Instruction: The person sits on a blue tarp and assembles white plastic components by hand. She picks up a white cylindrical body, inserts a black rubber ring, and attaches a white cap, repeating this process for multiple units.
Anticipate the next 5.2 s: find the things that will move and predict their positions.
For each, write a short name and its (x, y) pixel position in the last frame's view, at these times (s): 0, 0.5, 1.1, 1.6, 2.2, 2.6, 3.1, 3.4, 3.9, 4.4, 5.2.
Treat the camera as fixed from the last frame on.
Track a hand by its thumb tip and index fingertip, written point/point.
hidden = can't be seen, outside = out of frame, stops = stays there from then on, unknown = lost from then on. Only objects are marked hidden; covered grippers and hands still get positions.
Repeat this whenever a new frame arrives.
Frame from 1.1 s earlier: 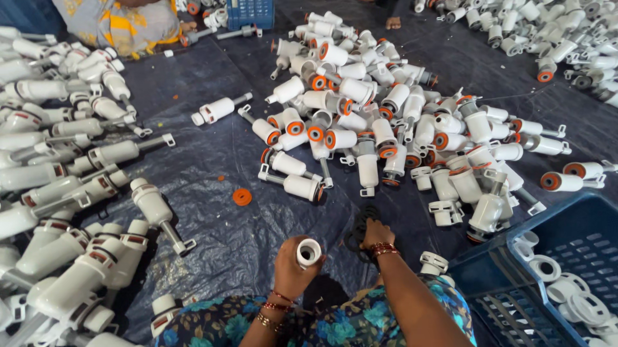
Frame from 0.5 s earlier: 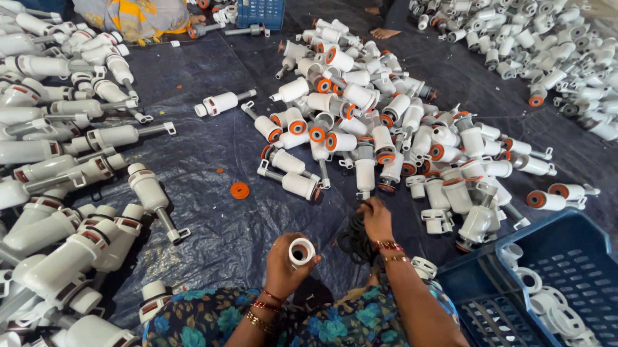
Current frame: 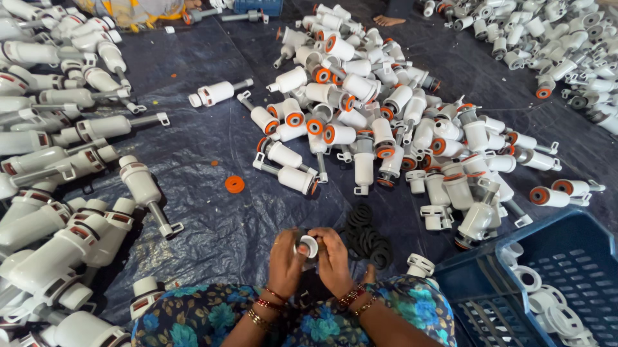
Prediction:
assembled white flush valve: (306, 248) (306, 242) (311, 237) (304, 236) (243, 232) hidden hidden hidden outside stops
black rubber ring: (311, 237) (292, 238) hidden hidden hidden hidden hidden hidden hidden hidden hidden
white valve body with orange seal: (296, 179) (296, 179) (296, 179) (296, 179) (296, 179) (296, 179) (302, 186) (305, 202) (337, 224) (294, 234) (302, 237)
white threaded slotted cap: (419, 266) (419, 266) (419, 266) (419, 266) (419, 266) (419, 266) (419, 266) (419, 266) hidden hidden (364, 218)
left hand: (304, 247)/(302, 233) (292, 247)/(291, 230) (288, 237)/(296, 229) (299, 236)/(301, 216) (296, 230)/(285, 215) (253, 210)/(221, 199) (276, 222)/(263, 207) (290, 232)/(269, 214) (310, 276)/(300, 243) (288, 248)/(273, 240) (288, 248)/(292, 240)
right hand: (319, 239)/(313, 234) (308, 254)/(302, 229) (304, 249)/(306, 224) (310, 247)/(307, 225) (327, 234)/(326, 214) (322, 193)/(330, 181) (302, 202)/(314, 182) (299, 216)/(305, 199) (326, 219)/(324, 214) (341, 219)/(340, 216) (339, 223)/(335, 218)

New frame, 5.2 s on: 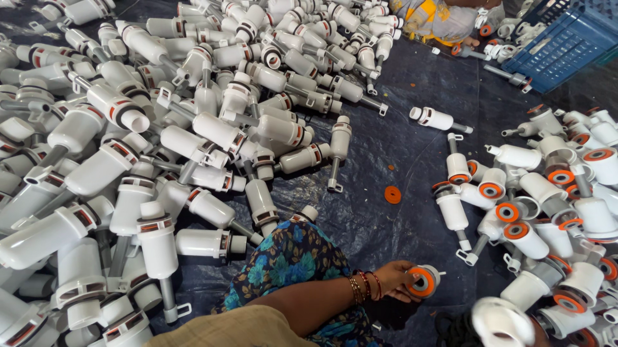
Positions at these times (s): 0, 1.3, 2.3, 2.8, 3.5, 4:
white valve body with orange seal: (423, 280) (434, 273) (433, 269) stops
white threaded slotted cap: (502, 325) (433, 298) (426, 288) (423, 286) (423, 279) (423, 286)
left hand: (419, 276)/(423, 274) (430, 282)/(432, 273) (425, 273)/(425, 270) (424, 270)/(423, 266) (419, 263)/(418, 260) (425, 271)/(421, 264)
right hand: (477, 303)/(474, 296) (451, 303)/(451, 292) (446, 295)/(447, 289) (440, 294)/(442, 288) (434, 291)/(438, 285) (440, 290)/(439, 282)

